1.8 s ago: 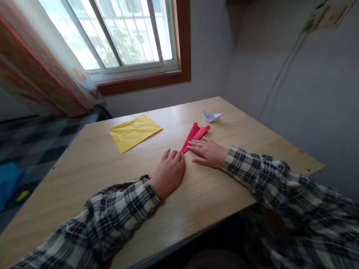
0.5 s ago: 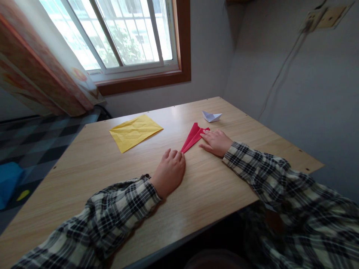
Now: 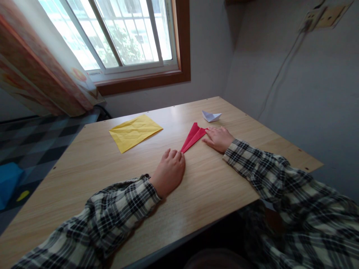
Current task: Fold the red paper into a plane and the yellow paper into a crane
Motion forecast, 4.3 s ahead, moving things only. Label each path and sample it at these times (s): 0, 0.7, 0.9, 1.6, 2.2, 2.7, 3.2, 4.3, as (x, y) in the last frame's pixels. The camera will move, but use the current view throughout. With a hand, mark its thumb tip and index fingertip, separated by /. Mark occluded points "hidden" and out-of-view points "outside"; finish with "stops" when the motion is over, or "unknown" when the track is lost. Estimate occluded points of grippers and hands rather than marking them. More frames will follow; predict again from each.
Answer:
left hand: (183, 164)/(185, 157) (183, 164)/(184, 158) (184, 164)/(185, 157) (184, 164)/(185, 157) (183, 164)/(184, 158) (184, 164)/(185, 158) (185, 165)/(191, 155) (187, 156)/(187, 153)
right hand: (202, 138)/(204, 131) (192, 154)/(185, 140) (190, 162)/(183, 152) (193, 153)/(188, 145) (196, 146)/(193, 139) (200, 141)/(198, 133) (194, 146)/(193, 145) (197, 149)/(195, 148)

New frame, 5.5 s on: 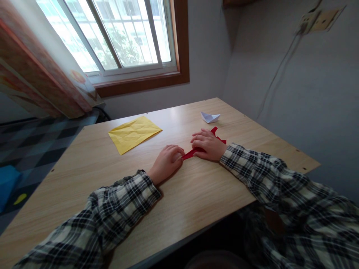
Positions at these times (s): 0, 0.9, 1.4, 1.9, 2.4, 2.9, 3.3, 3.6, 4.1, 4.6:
right hand: (193, 154)/(192, 150) (198, 142)/(197, 146) (196, 145)/(198, 147) (198, 147)/(198, 148) (192, 154)/(189, 152) (191, 155)/(192, 154) (191, 154)/(193, 155) (191, 153)/(193, 153) (191, 150)/(196, 148) (193, 148)/(198, 146)

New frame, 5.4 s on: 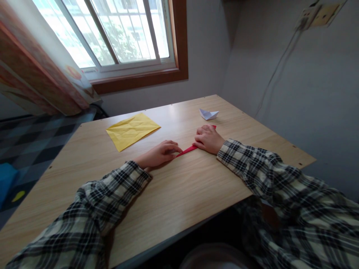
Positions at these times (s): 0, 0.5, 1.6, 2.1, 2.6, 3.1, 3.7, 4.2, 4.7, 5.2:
red paper plane: (197, 144) (196, 145) (197, 145) (197, 145) (199, 144) (200, 141) (190, 135) stops
left hand: (175, 155)/(182, 153) (172, 157)/(181, 154) (181, 157)/(191, 155) (182, 157)/(195, 151) (183, 159)/(195, 154) (183, 159)/(194, 154) (181, 156)/(188, 150) stops
right hand: (192, 144)/(197, 143) (192, 144)/(197, 143) (191, 146)/(195, 144) (192, 144)/(196, 142) (196, 138)/(202, 137) (200, 131)/(202, 127) (190, 149)/(185, 148) (190, 149)/(185, 149) (193, 143)/(187, 143) (194, 140)/(190, 139)

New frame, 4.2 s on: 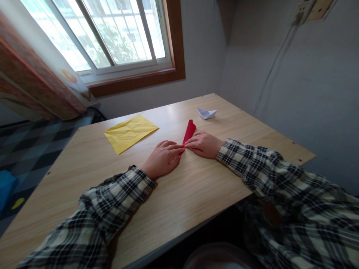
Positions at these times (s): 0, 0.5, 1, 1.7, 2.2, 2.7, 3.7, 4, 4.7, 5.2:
right hand: (189, 149)/(184, 149) (192, 144)/(187, 143) (193, 141)/(189, 140) (200, 135)/(195, 133) (201, 130)/(199, 125) (189, 148)/(186, 148) (195, 136)/(191, 136) (195, 135)/(193, 131) (189, 150)/(186, 152) (190, 149)/(187, 151)

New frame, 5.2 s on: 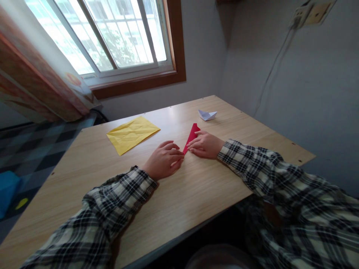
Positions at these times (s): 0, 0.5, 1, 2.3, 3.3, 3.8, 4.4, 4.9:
red paper plane: (192, 137) (191, 138) (185, 137) (189, 137) (192, 142) (195, 140) (207, 126) (209, 124)
left hand: (183, 160)/(186, 159) (184, 159)/(186, 159) (183, 158)/(185, 145) (186, 160)/(189, 155) (183, 160)/(190, 156) (177, 153)/(180, 147) stops
right hand: (191, 150)/(188, 152) (195, 140)/(194, 142) (197, 136)/(188, 130) (196, 143)/(192, 145) (196, 140)/(188, 135) (201, 137)/(201, 137) (211, 125)/(210, 125) (210, 121)/(210, 119)

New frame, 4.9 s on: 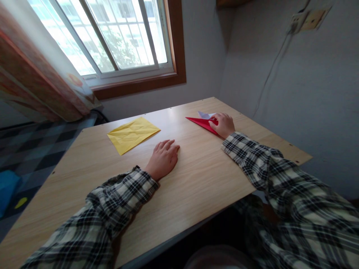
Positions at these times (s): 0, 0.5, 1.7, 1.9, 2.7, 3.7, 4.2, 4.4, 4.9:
yellow paper sheet: (133, 134) (133, 134) (136, 134) (142, 133) (163, 139) (163, 136) (165, 135) (166, 135) (169, 136)
left hand: (177, 153)/(179, 148) (161, 143)/(161, 137) (156, 143)/(153, 138) (157, 144)/(157, 140) (173, 162)/(177, 156) (164, 156)/(165, 155) (163, 153)/(161, 159) (161, 151)/(161, 157) (161, 156)/(161, 145)
right hand: (210, 122)/(210, 120) (203, 130)/(198, 127) (193, 141)/(190, 136) (193, 140)/(189, 136) (190, 155)/(183, 146) (190, 151)/(187, 147) (193, 143)/(186, 133) (193, 141)/(184, 133) (190, 139)/(185, 138)

